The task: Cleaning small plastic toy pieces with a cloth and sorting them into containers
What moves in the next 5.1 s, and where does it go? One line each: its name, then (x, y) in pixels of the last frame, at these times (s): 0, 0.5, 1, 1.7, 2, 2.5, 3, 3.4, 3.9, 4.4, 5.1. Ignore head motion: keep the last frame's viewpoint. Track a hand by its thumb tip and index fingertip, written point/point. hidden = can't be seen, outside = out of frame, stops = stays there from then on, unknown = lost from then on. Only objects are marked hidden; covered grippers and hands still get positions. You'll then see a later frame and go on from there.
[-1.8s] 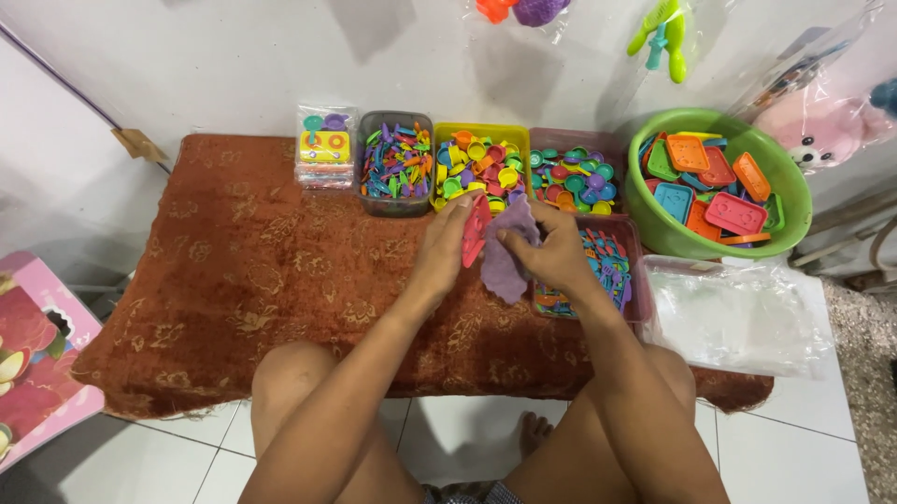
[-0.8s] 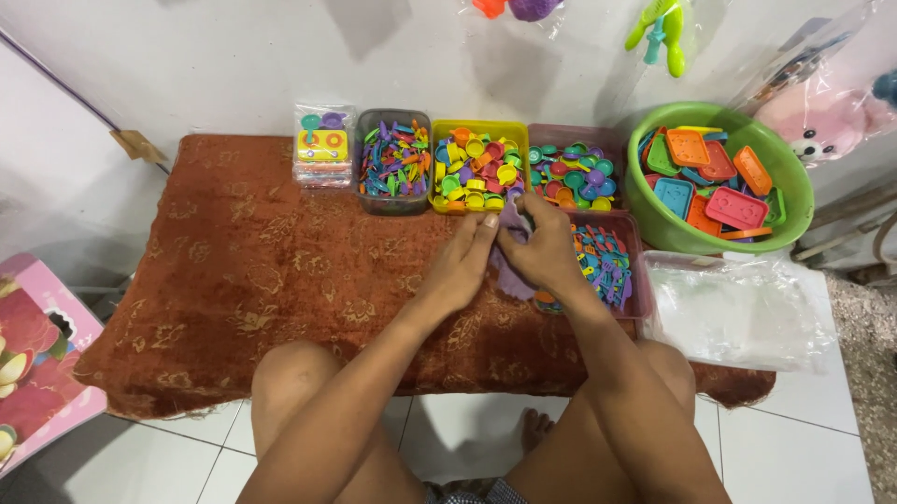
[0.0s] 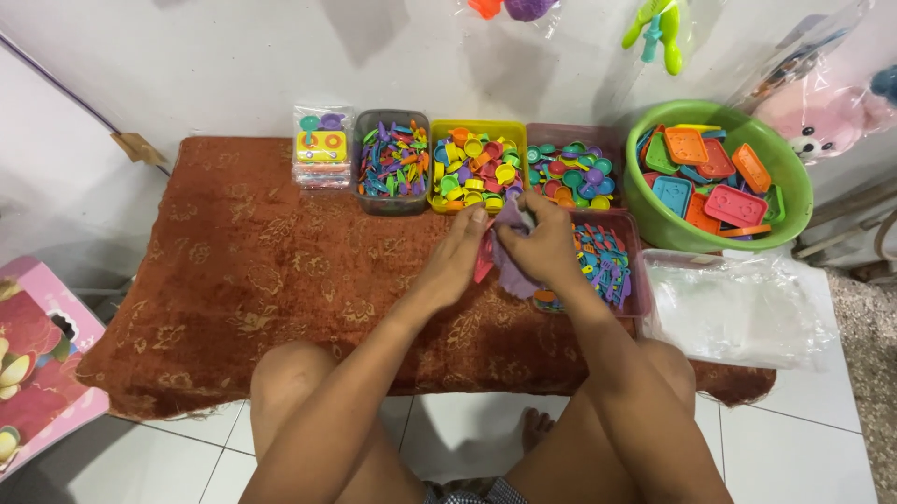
pink toy stove: (485, 255) (496, 217) (446, 201) (466, 225) (463, 228) (466, 231) (464, 228) (461, 226) (464, 225) (467, 230) (470, 234)
purple and white cloth: (512, 252) (514, 249) (499, 251) (486, 249) (481, 256) (483, 250) (474, 243) (481, 245) (470, 246) (487, 252) (488, 245)
left hand: (479, 208)/(484, 205) (503, 234)/(498, 205) (425, 177)/(437, 179) (457, 182)/(489, 212) (452, 190)/(480, 215) (447, 190)/(473, 208) (442, 191)/(465, 210) (435, 190)/(460, 206) (440, 194)/(470, 214) (447, 189)/(472, 208) (455, 202)/(479, 219)
right hand: (502, 231)/(514, 221) (503, 230)/(511, 221) (506, 253)/(516, 241) (485, 235)/(480, 230) (485, 244)/(475, 235) (482, 233)/(473, 229) (471, 247)/(463, 244) (488, 239)/(475, 234) (470, 251)/(461, 247) (484, 240)/(475, 235) (480, 234)/(471, 225)

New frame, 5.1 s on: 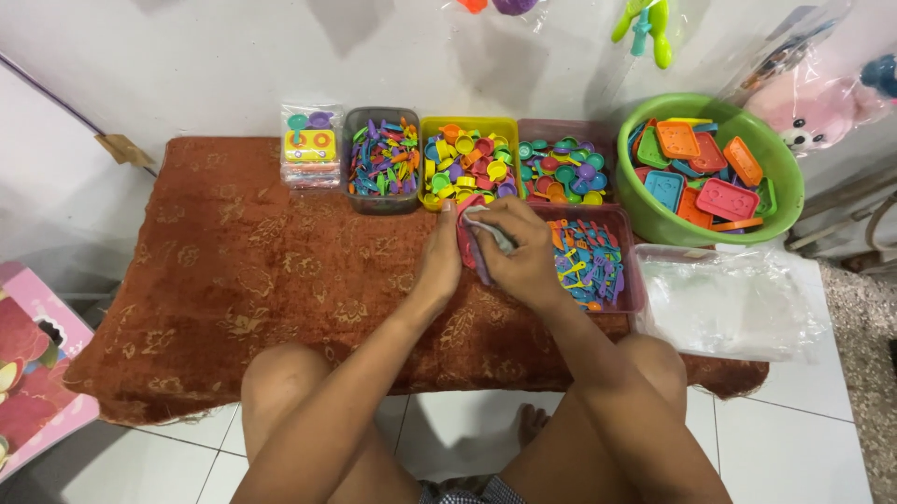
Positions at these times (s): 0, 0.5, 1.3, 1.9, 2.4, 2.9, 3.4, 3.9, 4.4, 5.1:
pink toy stove: (467, 230) (468, 232) (472, 234) (471, 239) (470, 243) (462, 232) (458, 231) (461, 232) (449, 218) (449, 216)
purple and white cloth: (485, 241) (477, 243) (491, 247) (491, 249) (492, 251) (493, 239) (477, 249) (478, 245) (469, 259) (472, 272)
left hand: (451, 197)/(476, 214) (458, 194)/(487, 223) (454, 194)/(487, 214) (451, 201)/(483, 243) (455, 196)/(480, 237) (435, 195)/(471, 231) (433, 186)/(471, 231) (438, 187)/(469, 241) (417, 187)/(460, 208) (417, 199)/(462, 203)
right hand: (476, 229)/(467, 221) (472, 235)/(459, 228) (486, 218)/(477, 210) (486, 218)/(474, 214) (485, 222)/(472, 215) (494, 217)/(481, 211) (478, 237)/(468, 233) (478, 229)/(469, 226) (471, 249)/(462, 250) (461, 267)/(453, 263)

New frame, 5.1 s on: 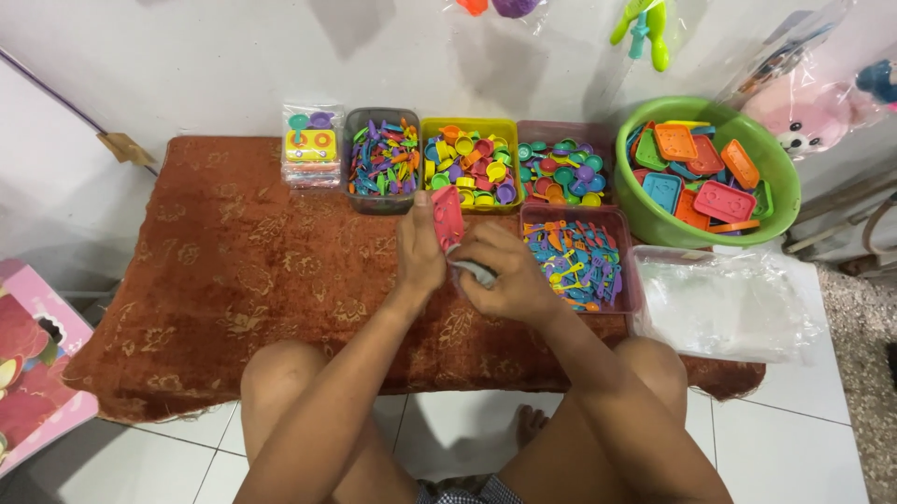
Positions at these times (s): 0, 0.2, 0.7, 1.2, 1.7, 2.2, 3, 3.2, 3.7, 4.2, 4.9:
pink toy stove: (447, 218) (445, 221) (438, 222) (445, 218) (449, 219) (442, 220) (457, 221) (458, 222) (466, 219) (457, 234) (464, 238)
purple and white cloth: (469, 273) (469, 285) (461, 274) (461, 280) (459, 263) (451, 268) (462, 273) (461, 273) (469, 276) (470, 268) (480, 259)
left hand: (416, 201)/(460, 205) (408, 198)/(458, 200) (399, 199)/(453, 201) (413, 197)/(460, 201) (414, 197)/(462, 202) (406, 198)/(457, 200) (450, 188)/(477, 206) (443, 191)/(473, 199) (453, 197)/(470, 204) (437, 189)/(478, 227) (456, 196)/(479, 209)
right hand: (459, 269)/(451, 264) (466, 257)/(460, 250) (460, 257)/(451, 255) (459, 262)/(447, 263) (463, 253)/(449, 251) (455, 256)/(443, 254) (459, 247)/(448, 247) (462, 248)/(451, 249) (467, 241)/(457, 240) (470, 244)/(460, 240) (481, 233)/(469, 227)

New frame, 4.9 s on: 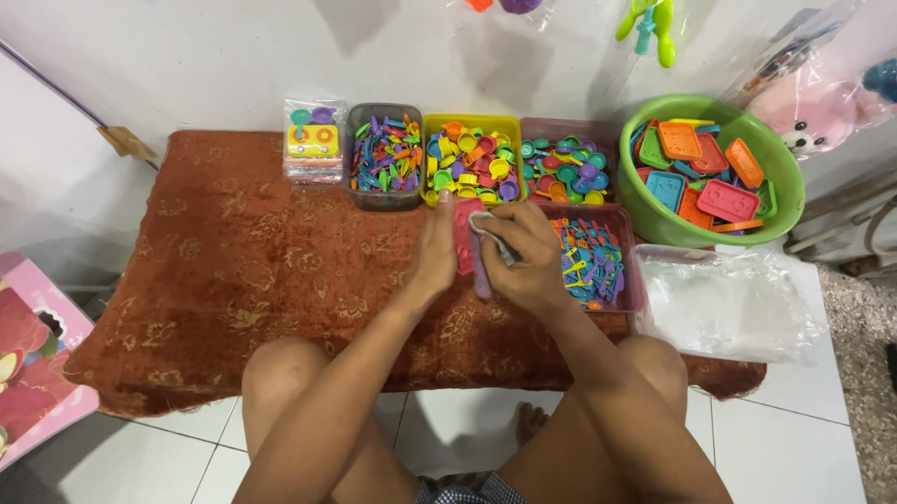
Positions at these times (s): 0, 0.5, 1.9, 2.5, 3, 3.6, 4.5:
pink toy stove: (467, 234) (467, 242) (465, 241) (471, 246) (443, 210) (485, 267) (477, 269)
purple and white cloth: (484, 255) (480, 260) (484, 265) (486, 260) (503, 235) (558, 215) (490, 215)
left hand: (460, 191)/(482, 204) (456, 203)/(485, 215) (453, 194)/(479, 237) (462, 196)/(489, 226) (407, 172)/(454, 197) (503, 271)/(470, 240) (427, 168)/(493, 175)
right hand: (485, 229)/(473, 223) (478, 230)/(463, 229) (482, 229)/(473, 223) (481, 224)/(469, 219) (525, 206)/(519, 200) (586, 189)/(582, 186) (561, 139)/(564, 131)

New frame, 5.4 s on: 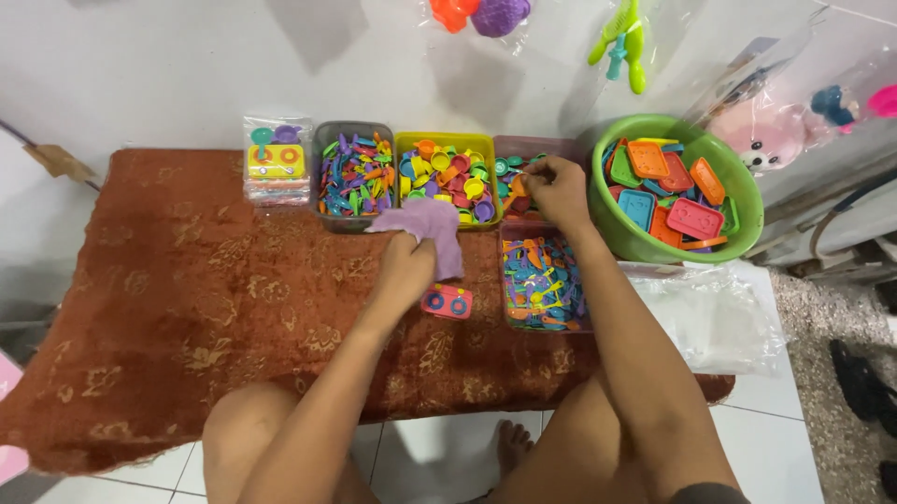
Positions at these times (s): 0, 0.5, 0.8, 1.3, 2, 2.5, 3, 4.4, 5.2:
purple and white cloth: (425, 231) (474, 258) (468, 246) (446, 244) (443, 242) (454, 240) (460, 239) (441, 384) (448, 414)
small orange toy pan: (517, 189) (466, 230) (454, 205) (443, 220) (457, 237) (463, 234) (477, 240) (437, 375) (449, 390)
left hand: (438, 235)/(433, 260) (471, 240)/(474, 231) (460, 222)/(452, 207) (444, 219)/(423, 209) (423, 201)/(432, 213) (449, 221)/(440, 233) (432, 230)/(440, 224) (420, 399)/(426, 401) (440, 420)/(447, 432)
right hand: (529, 183)/(525, 176) (465, 220)/(468, 207) (493, 231)/(488, 228) (471, 233)/(467, 220) (473, 233)/(474, 215) (484, 223)/(480, 209) (496, 225)/(480, 207) (462, 384)/(456, 375) (466, 391)/(474, 414)

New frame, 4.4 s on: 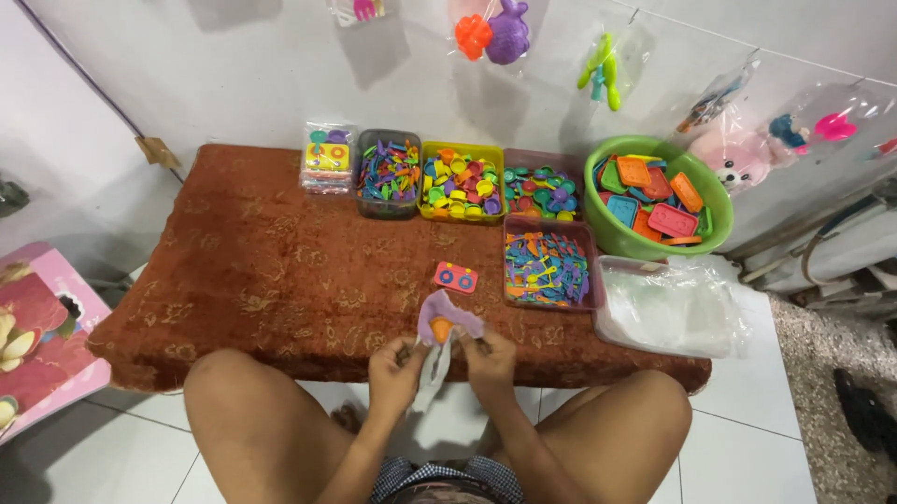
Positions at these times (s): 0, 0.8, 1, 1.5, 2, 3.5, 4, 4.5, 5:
purple and white cloth: (443, 336) (446, 355) (443, 357) (448, 361) (447, 372) (460, 356) (461, 356) (447, 341) (452, 349)
small orange toy pan: (440, 329) (449, 340) (452, 343) (458, 350) (451, 353) hidden hidden (448, 338) (456, 342)
left hand: (425, 348)/(430, 351) (439, 355)/(444, 365) (436, 355)/(435, 363) (439, 357)/(441, 354) (438, 354)/(441, 360) (454, 358)/(451, 360) (450, 355)/(454, 355) (430, 352)/(433, 346) (442, 362)/(445, 349)
right hand: (460, 336)/(455, 329) (462, 340)/(468, 360) (454, 360)/(450, 348) (462, 363)/(456, 358) (463, 363)/(455, 368) (474, 353)/(470, 350) (472, 347)/(468, 344) (471, 340)/(473, 334) (460, 352)/(467, 337)

